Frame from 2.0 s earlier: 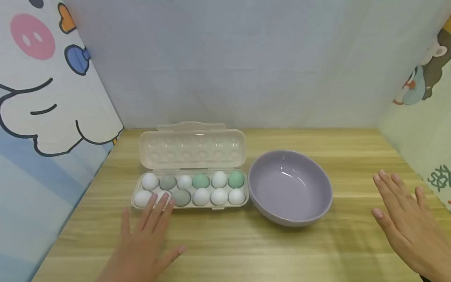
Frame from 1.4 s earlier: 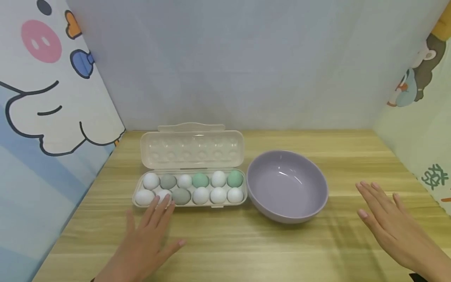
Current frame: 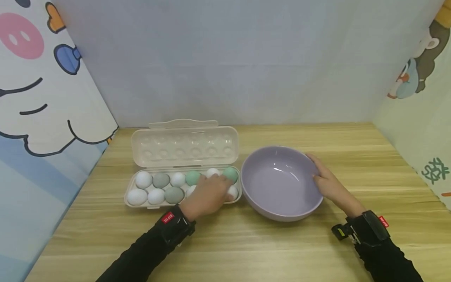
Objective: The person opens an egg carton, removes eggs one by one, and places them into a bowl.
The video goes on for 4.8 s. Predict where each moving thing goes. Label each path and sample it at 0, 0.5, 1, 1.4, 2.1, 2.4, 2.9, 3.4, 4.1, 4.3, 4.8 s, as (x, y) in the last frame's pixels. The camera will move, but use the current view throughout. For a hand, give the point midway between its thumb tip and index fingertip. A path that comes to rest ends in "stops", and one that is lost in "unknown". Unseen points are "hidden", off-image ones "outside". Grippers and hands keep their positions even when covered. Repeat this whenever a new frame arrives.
white egg: (231, 192) (229, 178) (266, 163) (277, 177) (280, 189) (285, 191) stops
green egg: (230, 175) (230, 175) (230, 175) (230, 175) (230, 175) (231, 176) (232, 178) (233, 178) (254, 157) (261, 163) (262, 178)
left hand: (230, 187) (226, 175) (259, 162) (269, 174) (269, 182) (247, 167) (231, 172) (230, 173) (251, 158) (256, 162) (255, 177)

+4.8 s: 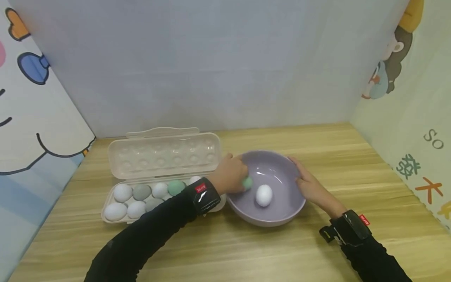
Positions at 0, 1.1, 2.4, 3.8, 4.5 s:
green egg: (247, 183) (249, 199) stops
white egg: (195, 180) (196, 185) (252, 173) (249, 183) (249, 183)
left hand: (240, 182) (197, 182) (247, 172) (192, 185) (197, 204)

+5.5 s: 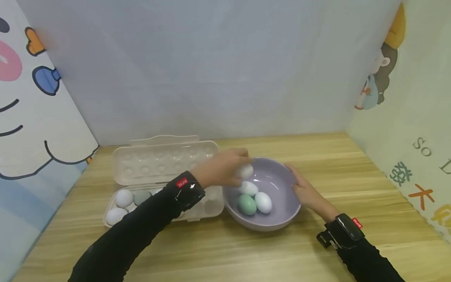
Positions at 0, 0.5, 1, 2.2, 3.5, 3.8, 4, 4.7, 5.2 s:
white egg: (245, 171) (264, 178) (267, 184) (259, 185) stops
green egg: hidden (176, 190) (176, 190) (176, 190) (242, 164) (275, 168) (279, 177) (277, 189) (275, 190)
left hand: (244, 172) (259, 177) (262, 181) (198, 182) (239, 166) (268, 168) (273, 176) (272, 186) (268, 177)

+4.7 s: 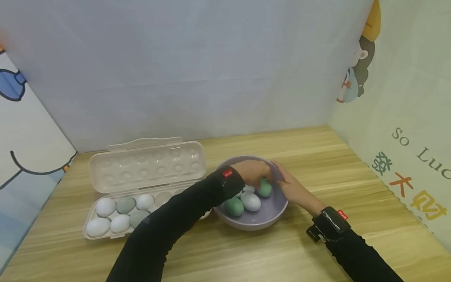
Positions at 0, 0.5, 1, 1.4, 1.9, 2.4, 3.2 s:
white egg: (161, 215) (161, 215) (161, 215) (162, 213) (170, 188) (238, 173) (270, 203)
left hand: (259, 184) (254, 175) (177, 181) (165, 213) (173, 189) (232, 174) (263, 200)

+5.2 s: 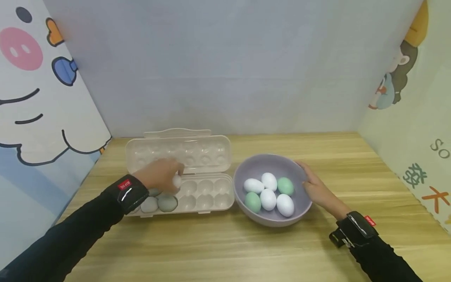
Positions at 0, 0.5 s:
white egg: (175, 180) (220, 164)
left hand: (178, 180) (212, 166)

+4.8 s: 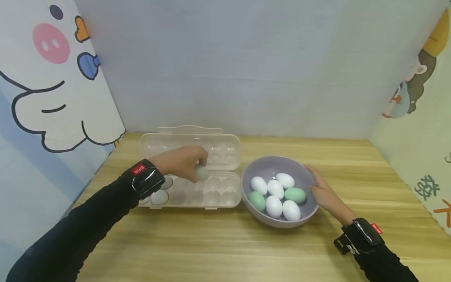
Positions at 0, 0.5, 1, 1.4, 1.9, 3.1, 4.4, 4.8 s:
gray egg: (201, 172) (248, 164) (280, 161) (274, 169) (267, 175) stops
gray egg: (166, 183) (166, 183) (166, 183) (166, 183) (166, 183) (166, 183) (176, 173) (225, 163)
left hand: (200, 170) (241, 162) (272, 159) (270, 167) (265, 169) (180, 166) (179, 171) (222, 163)

